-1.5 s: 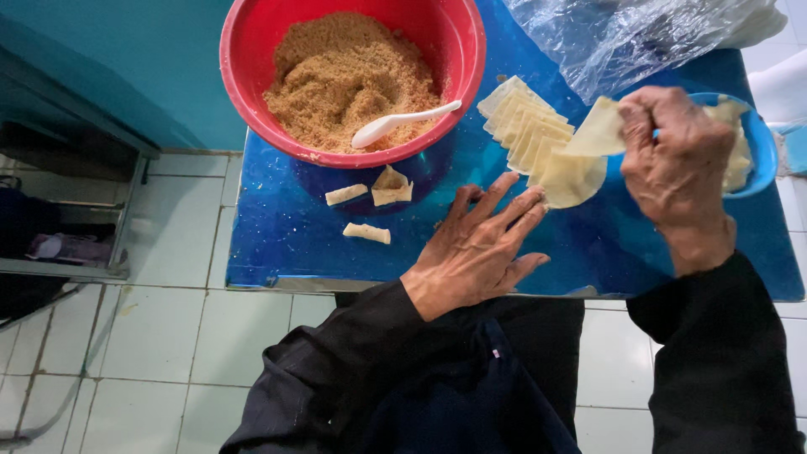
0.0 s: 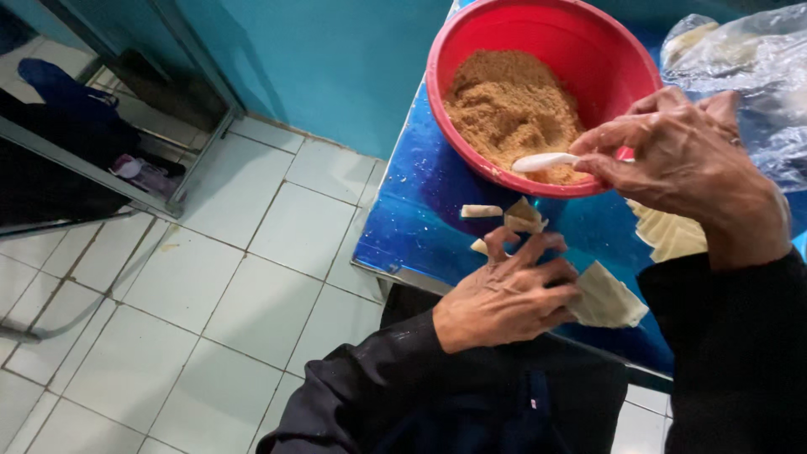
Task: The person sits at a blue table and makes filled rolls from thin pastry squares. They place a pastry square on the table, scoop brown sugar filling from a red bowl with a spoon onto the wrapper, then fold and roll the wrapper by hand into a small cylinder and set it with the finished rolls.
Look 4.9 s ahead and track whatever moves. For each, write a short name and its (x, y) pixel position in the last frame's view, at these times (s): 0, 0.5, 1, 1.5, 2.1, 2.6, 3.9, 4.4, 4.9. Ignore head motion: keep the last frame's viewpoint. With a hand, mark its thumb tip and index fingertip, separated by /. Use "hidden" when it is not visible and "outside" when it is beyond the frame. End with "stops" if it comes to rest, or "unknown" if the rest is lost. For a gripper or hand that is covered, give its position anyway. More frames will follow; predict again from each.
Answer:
white plastic spoon: (561, 159) (569, 149) (643, 202) (639, 298) (638, 300) (649, 302) (575, 176) stops
left hand: (569, 321)/(571, 301) (568, 328)/(572, 304) (563, 324)/(564, 289) (566, 313)/(568, 290) (570, 311)/(574, 294) (568, 315)/(575, 291) (567, 305)/(567, 299) (585, 314)/(594, 305) (590, 328)/(606, 321)
right hand: (580, 166)/(585, 148) (598, 132)/(598, 144) (690, 197)/(687, 196) (671, 308)/(678, 298) (683, 320)/(679, 316) (703, 328)/(700, 326) (635, 320)/(645, 327) (614, 327)/(620, 314) (614, 331)/(623, 315)

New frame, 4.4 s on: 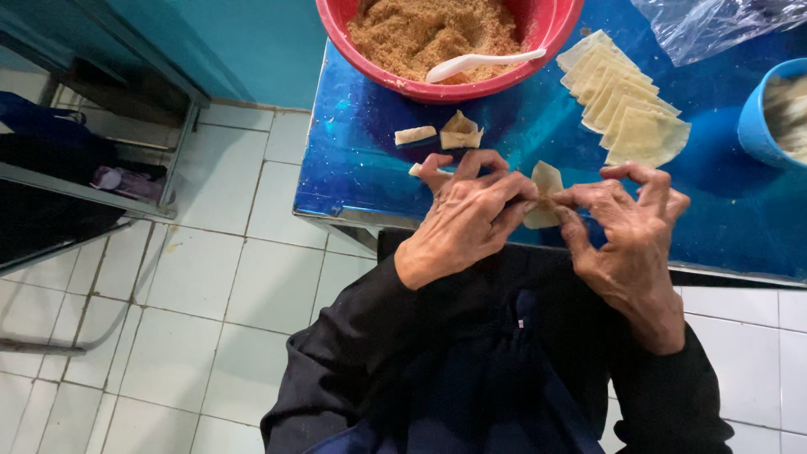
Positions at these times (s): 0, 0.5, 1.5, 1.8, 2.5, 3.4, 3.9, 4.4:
thin pastry wrapper: (545, 198) (547, 200) (550, 191) (551, 188) (549, 180) (545, 163) (534, 146) (442, 161)
left hand: (525, 210)/(532, 197) (532, 223)/(543, 211) (534, 202)/(541, 190) (538, 205)/(537, 198) (536, 196)/(537, 190) (448, 147)/(440, 116) (433, 177)/(421, 133) (447, 191)/(430, 136)
right hand: (562, 218)/(563, 203) (565, 222)/(567, 204) (559, 203)/(557, 189) (564, 206)/(560, 189) (560, 198)/(563, 187) (541, 195)/(564, 152) (537, 166)/(546, 148) (484, 152)/(479, 132)

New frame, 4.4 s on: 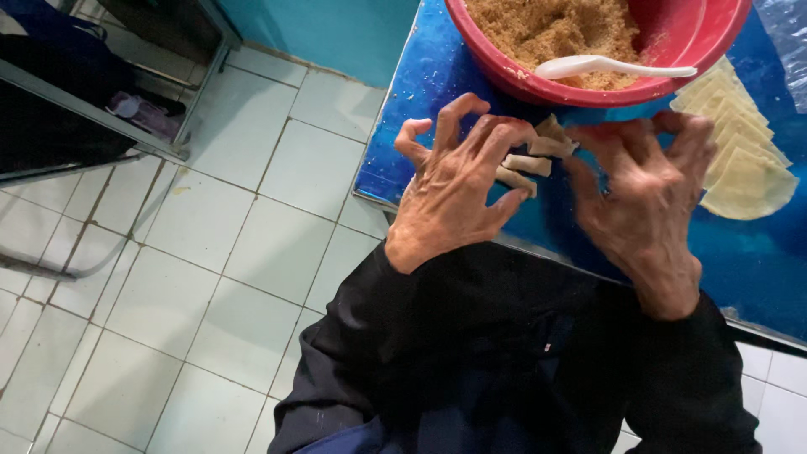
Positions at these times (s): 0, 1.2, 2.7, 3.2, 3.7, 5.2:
loosely folded pastry roll: (551, 139) (576, 220) (574, 218) (573, 214) (577, 210) (604, 307)
left hand: (523, 197)/(527, 135) (533, 198)/(531, 147) (463, 244)/(465, 242) (481, 319)/(485, 302) (461, 274)/(459, 266) (462, 249)/(460, 235)
right hand: (573, 163)/(576, 140) (579, 232)/(586, 220) (586, 228)/(580, 215) (583, 221)/(585, 215) (602, 227)/(603, 225) (605, 308)/(597, 303)

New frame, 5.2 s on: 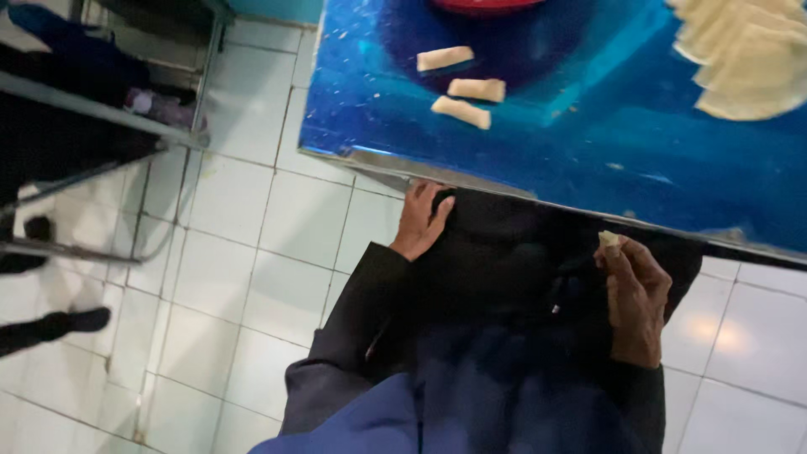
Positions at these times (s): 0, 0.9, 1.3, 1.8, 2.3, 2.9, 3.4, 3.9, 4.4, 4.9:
loosely folded pastry roll: (610, 241) (515, 243) (516, 248) (404, 225) hidden hidden hidden hidden hidden hidden
thin pastry wrapper: (757, 78) (757, 78) (757, 78) (757, 78) (757, 78) (757, 78) (764, 42) outside (605, 112) (616, 121)
left hand: (455, 197)/(453, 183) (448, 202)/(455, 186) (437, 204)/(449, 187) (441, 208)/(455, 192) (432, 196)/(439, 174) (512, 238)/(516, 211) (661, 134)/(693, 73) (665, 136)/(690, 79) (548, 145)/(566, 129) (547, 162)/(562, 143)
right hand: (612, 242)/(604, 237) (521, 253)/(517, 242) (521, 256)/(519, 246) (413, 218)/(410, 211) (470, 212)/(467, 208) (727, 260)/(737, 258) (767, 77)/(776, 63) outside (595, 174)/(604, 146) outside

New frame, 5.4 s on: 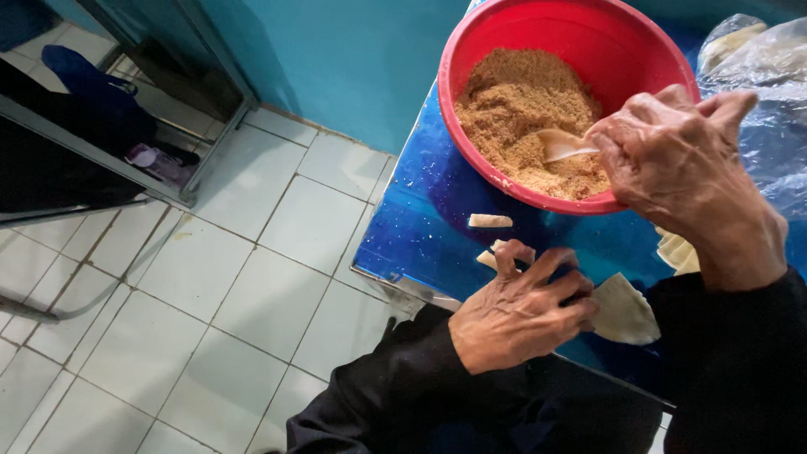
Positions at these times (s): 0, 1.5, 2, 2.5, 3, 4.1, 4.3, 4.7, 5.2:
white plastic spoon: (570, 148) (652, 313) (654, 322) (658, 321) (559, 188) (567, 172) stops
left hand: (578, 325)/(582, 313) (571, 331)/(575, 298) (568, 331)/(577, 303) (574, 328)/(587, 308) (568, 320)/(591, 285) (588, 318)/(621, 299) (586, 343)/(598, 325) (595, 329)/(604, 315) (589, 307)/(607, 299)
right hand: (604, 143)/(605, 148) (684, 318)/(694, 315) (693, 347)/(706, 341) (711, 360)/(718, 352) (611, 234)/(626, 206) (621, 340)/(636, 324) (619, 344)/(624, 326) (622, 339)/(621, 324) (618, 321)/(627, 303)

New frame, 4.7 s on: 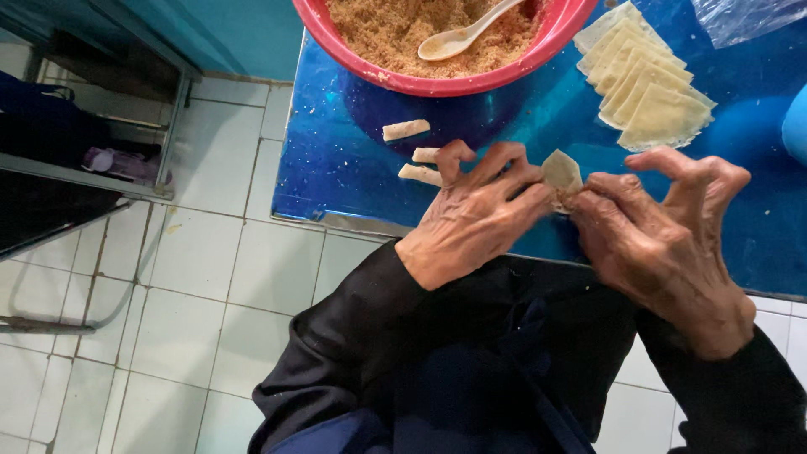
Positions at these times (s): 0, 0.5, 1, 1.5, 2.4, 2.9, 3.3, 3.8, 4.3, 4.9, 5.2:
thin pastry wrapper: (562, 184) (562, 181) (560, 173) (558, 168) (554, 162) (560, 145) (558, 138) (543, 168) (446, 136) stops
thin pastry wrapper: (664, 119) (664, 119) (664, 119) (664, 119) (664, 119) (664, 119) (664, 119) (664, 119) (664, 119) (664, 107) (686, 95)
left hand: (545, 211)/(551, 193) (538, 189)/(553, 175) (538, 191)/(561, 174) (543, 188)/(545, 175) (541, 183)/(546, 151) (499, 161)/(534, 129) (437, 152)/(425, 112) (496, 203)/(495, 146) (437, 145)/(422, 124) (605, 167)/(622, 115) (599, 178)/(599, 133)
right hand: (579, 214)/(573, 199) (577, 197)/(583, 175) (573, 203)/(577, 183) (574, 189)/(581, 176) (571, 178)/(575, 159) (558, 189)/(579, 134) (574, 164)/(578, 123) (561, 189)/(560, 163) (673, 155)/(688, 146) (671, 129)/(683, 127) (732, 102)/(726, 103)

